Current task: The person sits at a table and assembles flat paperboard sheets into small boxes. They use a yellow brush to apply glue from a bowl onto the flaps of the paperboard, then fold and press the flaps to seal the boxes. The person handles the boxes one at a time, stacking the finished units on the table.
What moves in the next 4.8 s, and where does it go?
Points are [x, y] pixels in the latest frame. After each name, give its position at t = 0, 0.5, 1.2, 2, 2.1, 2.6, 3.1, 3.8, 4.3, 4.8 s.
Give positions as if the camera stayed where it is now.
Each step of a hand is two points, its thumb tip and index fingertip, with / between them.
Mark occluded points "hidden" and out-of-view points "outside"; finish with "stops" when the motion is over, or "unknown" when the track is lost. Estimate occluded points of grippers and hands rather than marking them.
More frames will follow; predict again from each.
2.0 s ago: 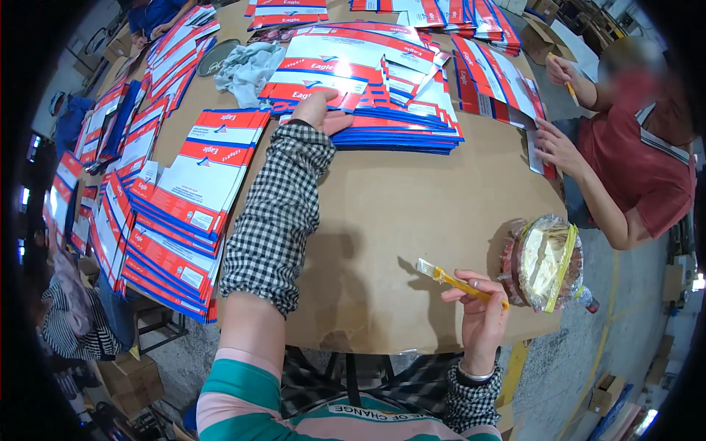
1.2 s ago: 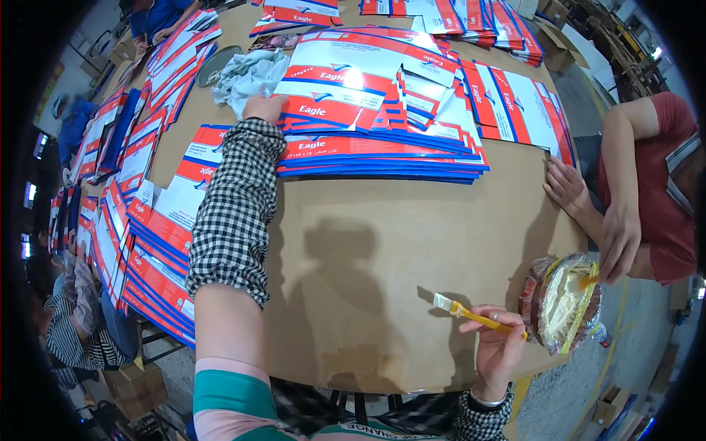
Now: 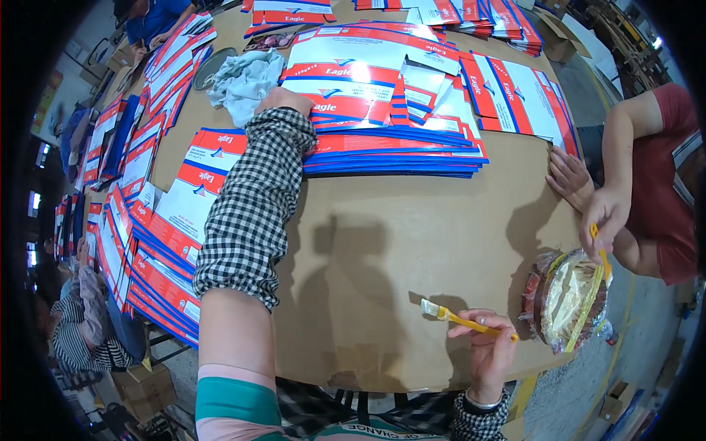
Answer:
yellow glue brush: [467, 322] [462, 319] [469, 323] [470, 334] [473, 345] outside outside outside [591, 439] outside
bunch of red, white and blue Eagle paperboard sheets: [362, 75] [352, 77] [365, 81] [374, 73] [380, 62] [94, 249] outside [386, 342] [391, 311] [391, 311]
red, white and blue Eagle paperboard sheet: hidden hidden hidden hidden hidden hidden hidden [388, 356] [390, 337] [390, 311]
left hand: [308, 104]/[281, 100] [323, 106]/[294, 97] [324, 99]/[295, 96] [325, 63]/[325, 59] [325, 44]/[329, 43] unknown
right hand: [512, 330]/[481, 319] [509, 326]/[477, 317] [514, 332]/[482, 321] [515, 343]/[480, 332] [518, 354]/[484, 344] outside unknown

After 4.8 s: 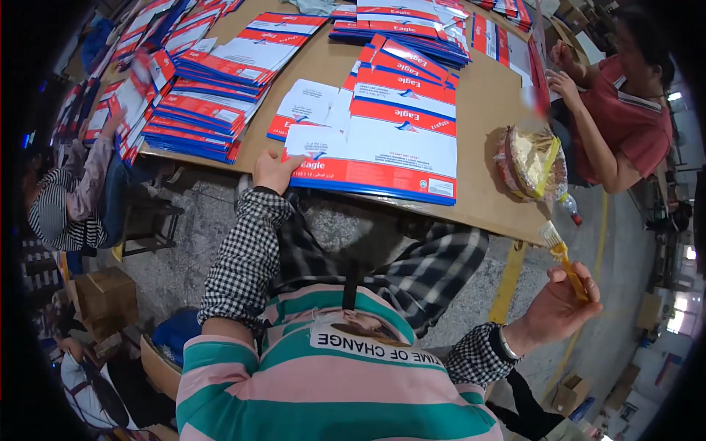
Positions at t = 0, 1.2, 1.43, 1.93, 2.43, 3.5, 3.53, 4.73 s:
yellow glue brush: [567, 265] [547, 278] [543, 280] [536, 275] [539, 267] [540, 149] [539, 149] [554, 175]
red, white and blue Eagle paperboard sheet: [395, 149] [411, 152] [411, 150] [415, 140] [414, 135] [413, 140] stops
left hand: [300, 159]/[273, 158] [339, 179]/[336, 126] [340, 179]/[339, 125] [347, 176]/[344, 121] [347, 159]/[346, 131] [340, 155]/[340, 138] [340, 155]/[341, 137] [340, 148]/[337, 135]
right hand: [598, 315]/[592, 282] [585, 319]/[573, 289] [581, 319]/[569, 290] [577, 311]/[562, 281] [581, 306]/[566, 275] [549, 137]/[545, 142] [551, 138]/[547, 143] [585, 179]/[575, 172]

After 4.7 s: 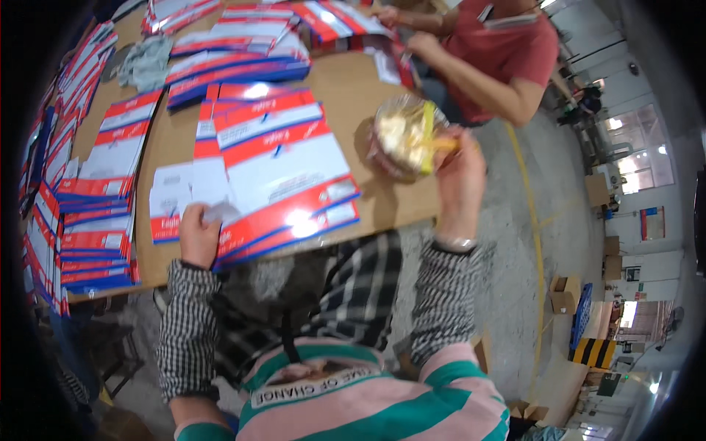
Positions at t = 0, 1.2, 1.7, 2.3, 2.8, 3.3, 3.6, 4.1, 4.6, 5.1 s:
yellow glue brush: [430, 144] [282, 179] [266, 186] [264, 192] [262, 191] [263, 189] [259, 188] stops
red, white and blue Eagle paperboard sheet: [280, 179] [268, 175] [264, 172] stops
right hand: [466, 133]/[452, 130] [318, 150]/[303, 156] [285, 155]/[277, 164] [283, 161]/[274, 167] [281, 163]/[271, 168] [279, 168]/[270, 169] [276, 168]/[268, 171] [278, 163]/[270, 167] [275, 159]/[270, 165] [271, 158]/[266, 164]

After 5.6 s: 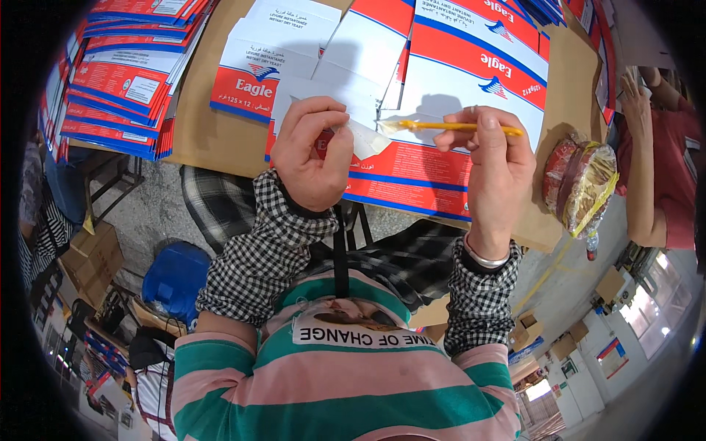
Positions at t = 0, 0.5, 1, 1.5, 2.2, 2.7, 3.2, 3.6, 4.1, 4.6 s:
yellow glue brush: [449, 126] [455, 128] [454, 131] [527, 190] [530, 285] [540, 298] [574, 299] [581, 251] [573, 270] [559, 287]
red, white and blue Eagle paperboard sheet: [459, 112] [460, 113] [460, 114] [463, 129] [440, 133] [378, 131] outside outside outside outside
left hand: [342, 130]/[342, 117] [338, 130]/[342, 116] [343, 127]/[341, 116] [368, 105]/[359, 89] [293, 153]/[259, 144] [187, 138]/[181, 119] unknown
right hand: [494, 117]/[475, 110] [504, 115]/[482, 113] [506, 117]/[483, 114] [583, 209]/[562, 191] [562, 309]/[554, 293] [565, 323]/[561, 307] [599, 334]/[597, 313] [617, 291]/[612, 267] [604, 303]/[602, 283] [589, 318]/[586, 299]

